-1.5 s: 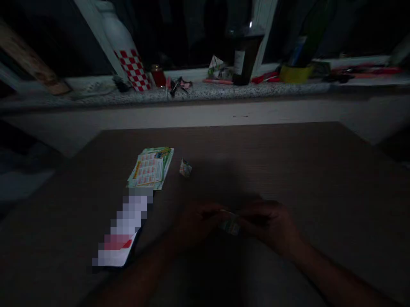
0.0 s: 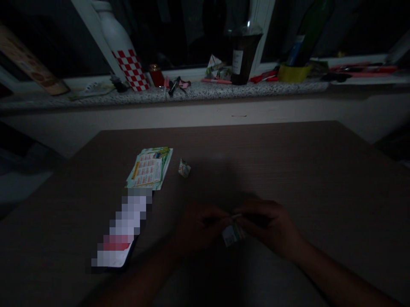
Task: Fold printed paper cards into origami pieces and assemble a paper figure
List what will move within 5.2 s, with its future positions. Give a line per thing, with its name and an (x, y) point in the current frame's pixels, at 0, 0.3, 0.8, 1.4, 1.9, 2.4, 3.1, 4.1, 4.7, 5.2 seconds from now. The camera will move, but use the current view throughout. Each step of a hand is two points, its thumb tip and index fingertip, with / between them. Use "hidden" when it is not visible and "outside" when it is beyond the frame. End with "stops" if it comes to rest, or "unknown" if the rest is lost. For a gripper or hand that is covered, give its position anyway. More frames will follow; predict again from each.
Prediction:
folded printed paper card: (233, 231) (234, 219) (233, 231) (235, 239) (235, 224) (232, 226) hidden (229, 212) (231, 220) (234, 220)
left hand: (230, 221)/(230, 224) (229, 222)/(226, 216) (231, 223)/(231, 222) (231, 227)/(231, 232) (224, 213)/(224, 215) (223, 218)/(224, 221) (231, 229)/(233, 231) (218, 215)/(219, 212) (228, 223)/(229, 224) (225, 220)/(229, 220)
right hand: (237, 223)/(232, 219) (236, 224)/(231, 222) (233, 223)/(228, 223) (234, 224)/(234, 230) (240, 215)/(240, 217) (238, 218)/(238, 221) (238, 228)/(243, 237) (241, 210)/(235, 207) (236, 222)/(237, 224) (246, 222)/(246, 227)

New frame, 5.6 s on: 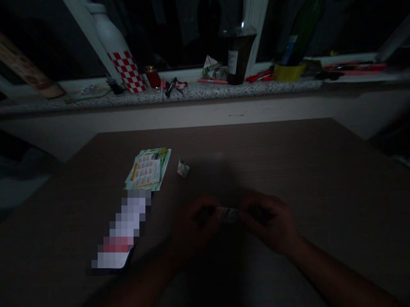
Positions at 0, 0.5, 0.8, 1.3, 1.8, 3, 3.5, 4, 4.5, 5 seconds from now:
left hand: (220, 213)/(222, 211) (232, 218)/(235, 220) (228, 211)/(230, 210) (227, 213)/(226, 212) (224, 220)/(229, 214) (226, 219)/(233, 214) (225, 210)/(223, 207) (223, 216)/(225, 207) (226, 220)/(230, 220) (210, 204)/(212, 204)
right hand: (241, 213)/(242, 217) (237, 206)/(239, 213) (233, 211)/(233, 209) (240, 210)/(239, 210) (237, 219)/(233, 219) (240, 220)/(236, 213) (241, 212)/(234, 208) (241, 213)/(237, 213) (235, 225)/(231, 227) (243, 209)/(242, 210)

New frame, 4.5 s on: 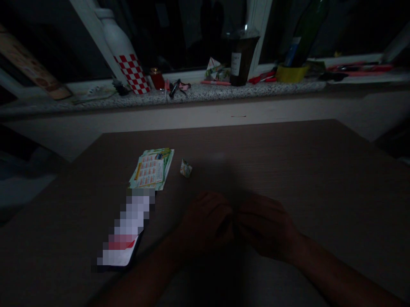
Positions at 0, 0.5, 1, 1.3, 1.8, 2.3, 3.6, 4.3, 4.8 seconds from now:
left hand: (229, 220)/(232, 220) (213, 204)/(215, 204) (220, 201)/(221, 202) (218, 202)/(219, 203) (219, 208)/(220, 197) (224, 215)/(227, 205) (226, 220)/(229, 210) (226, 219)/(230, 214) (226, 214)/(228, 218)
right hand: (238, 225)/(234, 226) (246, 209)/(245, 210) (242, 207)/(246, 202) (243, 226)/(236, 196) (242, 217)/(235, 205) (242, 214)/(235, 203) (242, 218)/(238, 211) (242, 215)/(239, 211) (243, 212)/(243, 216)

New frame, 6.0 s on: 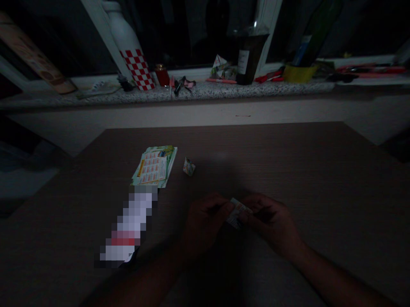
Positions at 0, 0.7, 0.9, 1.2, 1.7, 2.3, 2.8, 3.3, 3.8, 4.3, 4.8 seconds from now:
folded printed paper card: (236, 212) (236, 214) (235, 213) (234, 212) (241, 213) (244, 210) (245, 209) (239, 206) (237, 218) (241, 213) (237, 207)
left hand: (233, 206)/(236, 211) (234, 207)/(236, 214) (232, 206)/(235, 213) (231, 205)/(232, 211) (236, 210)/(238, 216) (238, 215)/(237, 221) (235, 214)/(237, 217) (228, 204)/(228, 211) (238, 212)/(243, 218) (230, 219)/(236, 214) (227, 214)/(229, 205)
right hand: (239, 213)/(240, 210) (240, 213)/(241, 225) (242, 212)/(238, 223) (244, 212)/(237, 221) (237, 216)/(237, 227) (240, 212)/(242, 224) (243, 211)/(245, 222) (250, 208)/(238, 207) (243, 212)/(237, 212) (246, 205)/(247, 205) (249, 213)/(247, 207)

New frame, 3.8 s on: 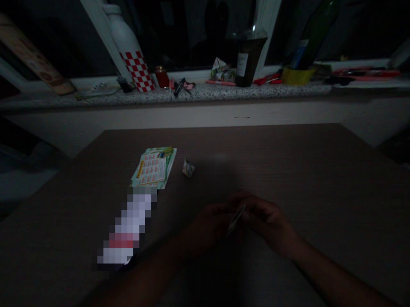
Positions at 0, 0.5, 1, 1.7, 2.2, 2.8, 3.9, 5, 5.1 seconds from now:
folded printed paper card: (236, 219) (240, 214) (236, 207) (237, 205) (238, 208) (233, 221) (240, 217) (241, 223) (240, 223)
left hand: (237, 212)/(243, 219) (230, 220)/(235, 215) (226, 214)/(228, 206) (229, 212)/(228, 217) (231, 212)/(225, 213) (233, 210)/(232, 215) (233, 209)/(234, 213) (239, 214)/(238, 222) (239, 215)/(238, 223)
right hand: (242, 213)/(237, 213) (245, 205)/(246, 206) (248, 214)/(246, 208) (247, 208)/(251, 217) (245, 208)/(252, 217) (240, 220)/(250, 226) (240, 222)/(247, 240) (252, 214)/(250, 240) (252, 214)/(251, 241)

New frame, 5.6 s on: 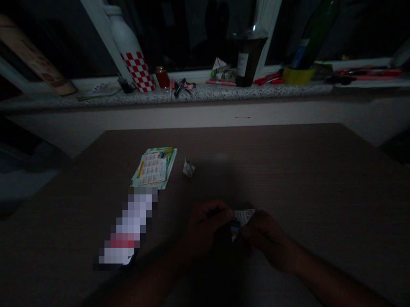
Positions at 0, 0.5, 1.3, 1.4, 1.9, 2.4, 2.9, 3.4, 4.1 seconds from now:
folded printed paper card: (240, 220) (243, 221) (240, 213) (239, 212) (235, 217) (243, 220) (246, 232) (232, 221) (239, 227)
left hand: (234, 213)/(231, 222) (237, 212)/(233, 223) (234, 208)/(231, 215) (232, 207)/(230, 214) (231, 208)/(227, 213) (235, 214)/(234, 224) (236, 217)/(232, 236) (229, 204)/(221, 223) (234, 211)/(231, 232)
right hand: (241, 228)/(249, 257) (238, 234)/(255, 259) (235, 233)/(250, 244) (234, 233)/(249, 244) (239, 221)/(236, 228) (240, 220)/(238, 216) (242, 235)/(237, 228) (238, 223)/(231, 210) (238, 225)/(235, 230)

